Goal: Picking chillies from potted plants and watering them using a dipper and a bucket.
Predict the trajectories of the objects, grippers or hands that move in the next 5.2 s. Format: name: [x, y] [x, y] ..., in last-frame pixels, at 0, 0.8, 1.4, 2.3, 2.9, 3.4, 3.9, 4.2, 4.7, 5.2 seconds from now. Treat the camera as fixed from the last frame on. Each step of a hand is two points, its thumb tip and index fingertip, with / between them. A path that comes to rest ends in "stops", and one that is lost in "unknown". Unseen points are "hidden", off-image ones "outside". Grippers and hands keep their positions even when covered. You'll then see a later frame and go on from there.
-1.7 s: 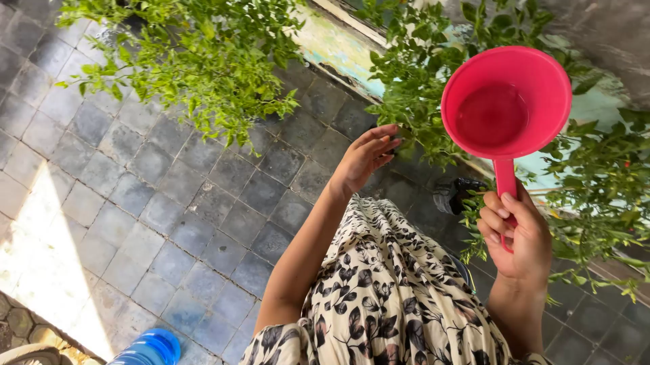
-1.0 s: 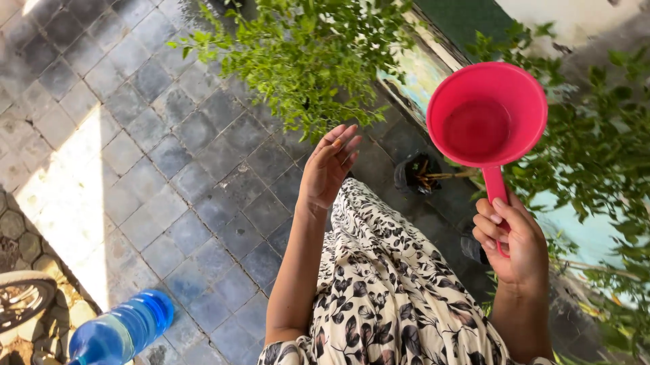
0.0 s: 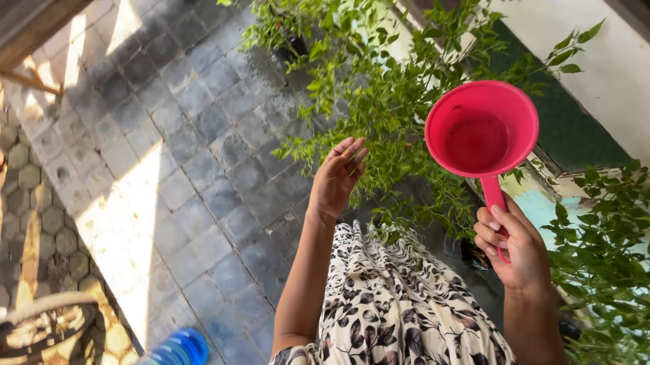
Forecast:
pink plastic water dipper: [481, 135] [464, 173] [484, 163] [494, 149] [465, 146] [472, 152] [470, 154] [473, 157] [476, 160] [516, 157]
left hand: [345, 152]/[350, 139] [397, 169]/[406, 162] [390, 149]/[401, 142] [377, 127]/[392, 122] [384, 124]/[399, 119] [386, 124]/[404, 116] [385, 125]/[402, 116] [385, 126]/[403, 117] [384, 130]/[401, 122] [382, 151]/[398, 140]
right hand: [497, 209]/[485, 192] [454, 246]/[447, 228] [477, 242]/[469, 228] [488, 220]/[485, 197] [462, 210]/[461, 191] [462, 214]/[467, 193] [473, 219]/[468, 201] [465, 218]/[467, 199] [479, 225]/[472, 208] [505, 234]/[500, 212]

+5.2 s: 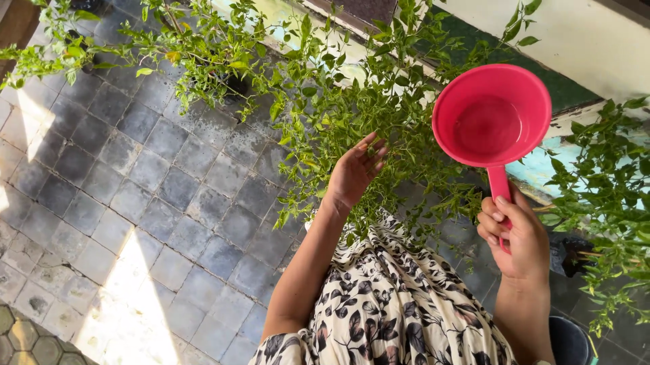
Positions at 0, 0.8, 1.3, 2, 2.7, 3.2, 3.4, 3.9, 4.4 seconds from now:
pink plastic water dipper: [492, 122] [415, 134] [389, 113] [378, 68] [330, 61] [329, 68] [331, 71] [336, 83] [340, 88]
left hand: [362, 147]/[375, 132] [308, 174]/[322, 155] [266, 156]/[283, 139] [258, 127]/[273, 108] [234, 116]/[238, 103] [251, 122]/[243, 110] [264, 129]/[257, 119] [280, 136]/[279, 130] [279, 138]/[286, 127]
right hand: [501, 199]/[490, 178] [449, 229]/[430, 203] [413, 205]/[402, 179] [406, 153]/[394, 137] [362, 131]/[350, 115] [353, 129]/[349, 123] [351, 130]/[344, 114] [347, 137]/[345, 121] [344, 139]/[344, 121]

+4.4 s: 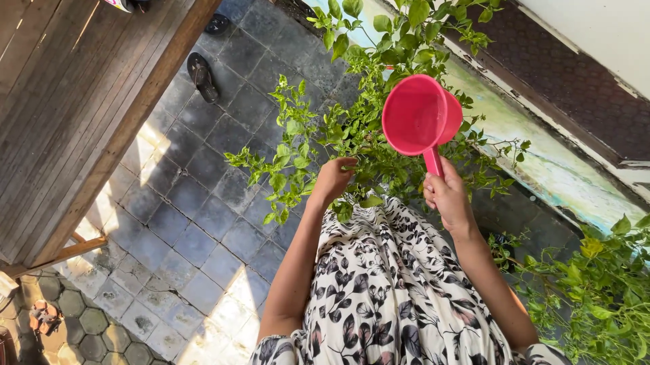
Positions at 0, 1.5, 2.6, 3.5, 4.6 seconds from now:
pink plastic water dipper: [422, 121] [415, 115] [415, 114] [411, 117] [442, 134]
left hand: [350, 171]/[355, 159] [350, 172]/[357, 159] [347, 172]/[355, 160] [345, 170]/[352, 158] [361, 155]/[352, 160]
right hand: [429, 175]/[426, 154] [423, 169]/[420, 148] [425, 168]/[422, 147] [429, 171]/[420, 154] [463, 206]/[453, 187]

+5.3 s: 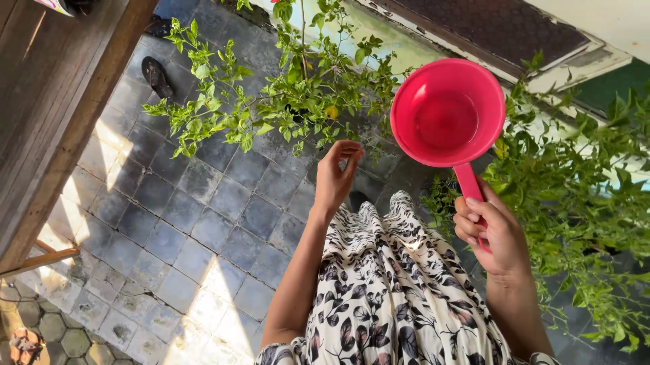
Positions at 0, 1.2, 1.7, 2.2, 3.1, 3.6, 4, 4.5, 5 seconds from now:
pink plastic water dipper: [448, 119] [565, 175] [545, 180] [560, 179] [568, 157] [567, 156] [568, 154] [562, 156] [563, 155]
left hand: [358, 155]/[357, 146] [366, 182]/[371, 172] [402, 196]/[407, 184] [426, 196]/[431, 180] [426, 189]/[437, 176] [425, 190]/[437, 177] stops
right hand: [473, 201]/[459, 175] [536, 282]/[537, 248] [533, 280]/[529, 248] [552, 268]/[557, 235] [564, 244]/[566, 212] [555, 241]/[562, 212] [565, 242]/[569, 209] [551, 241]/[558, 208] [561, 241]/[562, 209]

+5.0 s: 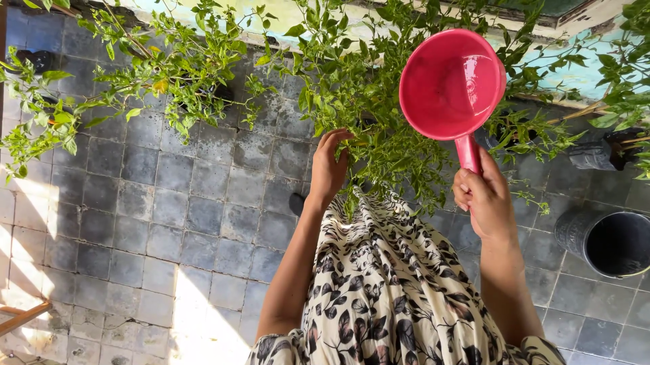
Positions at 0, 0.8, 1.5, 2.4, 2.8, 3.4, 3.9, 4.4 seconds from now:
pink plastic water dipper: [453, 91] [446, 92] [440, 92] [406, 88] [365, 84] [304, 67] [256, 60] [235, 48]
left hand: [345, 151]/[351, 135] [345, 152]/[350, 135] [344, 150]/[348, 135] [308, 156]/[310, 142] [278, 164]/[269, 139] [233, 154]/[228, 136] [194, 147]/[189, 131] [187, 134]/[177, 121]
right hand: [463, 171]/[461, 142] [459, 172]/[458, 141] [446, 171]/[449, 140] [440, 180]/[426, 150] [406, 180]/[393, 152] [344, 164]/[334, 133] [301, 146]/[292, 126] [288, 120]/[275, 99]

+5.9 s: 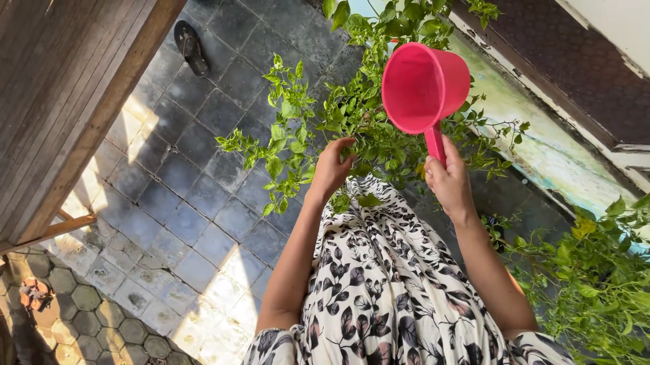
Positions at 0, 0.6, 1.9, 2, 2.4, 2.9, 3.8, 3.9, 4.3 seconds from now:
pink plastic water dipper: [426, 94] [422, 98] [430, 98] [430, 97] [424, 95] [404, 104] [394, 100] [397, 100] [415, 104]
left hand: [354, 155]/[352, 140] [344, 158]/[353, 148] [344, 159]/[354, 147] [343, 160]/[354, 147] [340, 160]/[351, 147] [338, 156]/[341, 144] [323, 152]/[325, 143] stops
right hand: [429, 158]/[432, 133] [430, 164]/[429, 139] [427, 163]/[431, 137] [427, 163]/[431, 137] [436, 160]/[430, 138] [424, 169]/[416, 144] [419, 179]/[411, 148] [420, 178]/[415, 153] [431, 186]/[424, 161]

